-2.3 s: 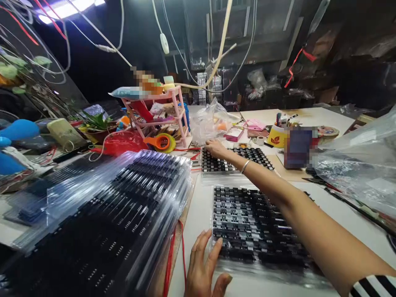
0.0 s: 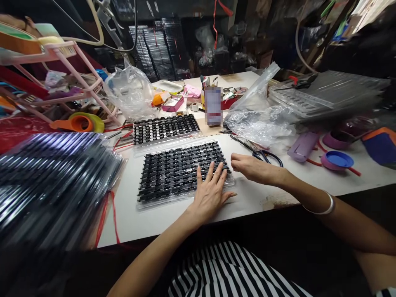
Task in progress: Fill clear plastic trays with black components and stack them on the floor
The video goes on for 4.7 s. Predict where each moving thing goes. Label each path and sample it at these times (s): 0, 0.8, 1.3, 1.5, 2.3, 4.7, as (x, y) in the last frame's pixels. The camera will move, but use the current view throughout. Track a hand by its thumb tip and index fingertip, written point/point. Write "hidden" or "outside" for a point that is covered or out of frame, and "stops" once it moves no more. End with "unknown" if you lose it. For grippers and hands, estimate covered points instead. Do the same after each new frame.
left hand: (224, 193)/(216, 172) (217, 195)/(209, 172) (213, 194)/(207, 174) (201, 195)/(198, 176) (135, 207)/(135, 195) (126, 213)/(124, 199)
right hand: (226, 167)/(225, 175) (218, 174)/(212, 174) (216, 174)/(211, 177) (222, 176)/(210, 174) (216, 186)/(210, 180) (121, 120)/(122, 120)

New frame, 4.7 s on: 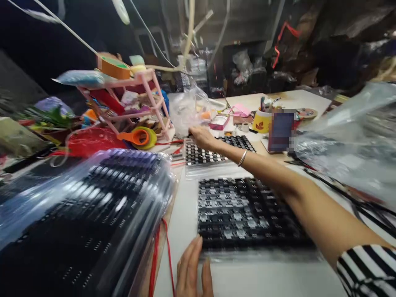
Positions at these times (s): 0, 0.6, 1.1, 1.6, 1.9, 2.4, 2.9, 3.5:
clear plastic tray of black components: (251, 214) (251, 214) (251, 214) (256, 215) (282, 255) (286, 269) (281, 259) (286, 267)
long black component strip: (215, 138) (270, 251) (270, 250) (274, 249) outside outside hidden hidden
left hand: (188, 263)/(187, 242) (201, 254)/(184, 229) (198, 252)/(182, 229) (195, 247)/(179, 225) outside/(177, 273) outside/(180, 295) (263, 236)/(247, 211) outside/(160, 290)
right hand: (180, 138)/(179, 137) (346, 249)/(332, 244) (345, 254)/(319, 240) (338, 242)/(318, 219) outside/(369, 272) outside (382, 272)/(355, 251) outside

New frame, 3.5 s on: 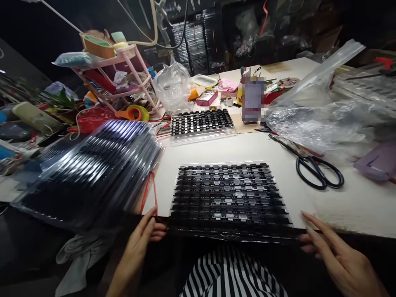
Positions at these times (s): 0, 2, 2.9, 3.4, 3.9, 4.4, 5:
clear plastic tray of black components: (228, 199) (207, 206) (222, 198) (226, 197) (219, 196) (217, 196) (211, 198)
right hand: (298, 233)/(291, 215) (256, 180)/(248, 168) unknown

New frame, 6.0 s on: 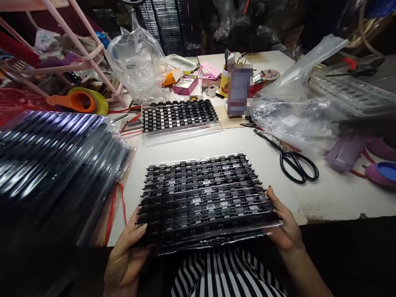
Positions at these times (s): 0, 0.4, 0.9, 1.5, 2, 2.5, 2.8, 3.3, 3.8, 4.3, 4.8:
clear plastic tray of black components: (203, 200) (207, 192) (205, 190) (200, 188) (200, 188) (200, 188) (202, 188) (204, 184) (203, 184) stops
left hand: (133, 224)/(130, 200) (124, 225)/(130, 201) (131, 229)/(127, 201) (128, 225)/(124, 201) (128, 221)/(121, 200) (129, 221)/(123, 200) (130, 222)/(123, 200) (136, 222)/(133, 199) (130, 223)/(133, 202) (124, 220)/(131, 207) (122, 221)/(129, 207)
right hand: (250, 188)/(243, 190) (262, 190)/(253, 184) (256, 196)/(248, 185) (248, 189)/(240, 183) (252, 186)/(246, 181) (250, 186)/(244, 177) (256, 192)/(247, 180) (255, 190)/(247, 182) (258, 190)/(246, 183) (254, 193)/(248, 185) (250, 194)/(244, 183)

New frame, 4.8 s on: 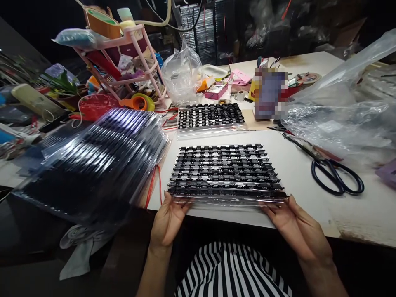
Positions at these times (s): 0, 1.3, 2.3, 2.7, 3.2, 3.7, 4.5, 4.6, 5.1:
clear plastic tray of black components: (224, 174) (218, 175) (217, 174) (221, 171) (227, 168) (228, 168) (213, 173) stops
left hand: (157, 192)/(163, 183) (155, 190)/(166, 182) (148, 188)/(162, 178) (148, 188)/(164, 183) (150, 189)/(165, 186) (153, 190)/(163, 193) (153, 193)/(157, 185) (152, 194)/(155, 186) (179, 216)/(171, 198)
right hand: (273, 193)/(268, 182) (284, 192)/(269, 197) (288, 189)/(268, 197) (292, 190)/(273, 193) (290, 193)/(274, 194) (285, 193)/(275, 198) (263, 196)/(255, 195) (263, 195)/(253, 197) (245, 146)/(239, 143)

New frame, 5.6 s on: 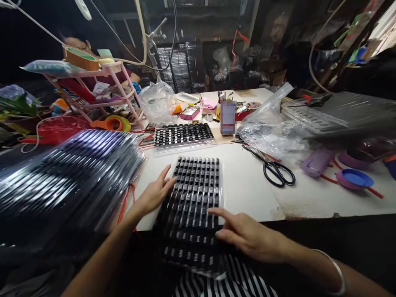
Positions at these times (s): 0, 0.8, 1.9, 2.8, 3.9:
clear plastic tray of black components: (194, 210) (196, 192) (200, 198) (196, 197) (197, 197)
left hand: (165, 182)/(158, 167) (123, 202)/(124, 193) (127, 186)/(133, 178) (127, 184)/(131, 176) (129, 184)/(130, 175)
right hand: (208, 234)/(196, 214) (240, 191)/(237, 183) (231, 175)/(226, 170) (242, 175)/(233, 169) (241, 175)/(233, 169)

